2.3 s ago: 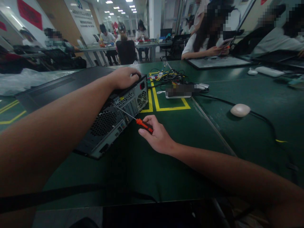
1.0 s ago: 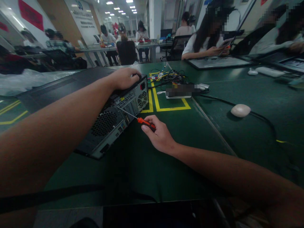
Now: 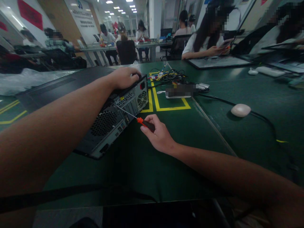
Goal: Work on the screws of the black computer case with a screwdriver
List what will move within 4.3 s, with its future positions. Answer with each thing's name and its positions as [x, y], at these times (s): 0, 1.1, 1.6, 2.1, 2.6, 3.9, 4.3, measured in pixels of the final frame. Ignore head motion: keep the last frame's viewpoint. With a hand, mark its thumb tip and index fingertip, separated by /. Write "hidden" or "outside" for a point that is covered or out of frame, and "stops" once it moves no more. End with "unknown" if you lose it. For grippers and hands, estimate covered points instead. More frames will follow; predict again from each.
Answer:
left hand: [139, 78]/[141, 77] [139, 79]/[142, 76] [138, 76]/[140, 76] [138, 76]/[140, 77] [138, 79]/[142, 76] [140, 78]/[141, 76] [145, 83]/[147, 76]

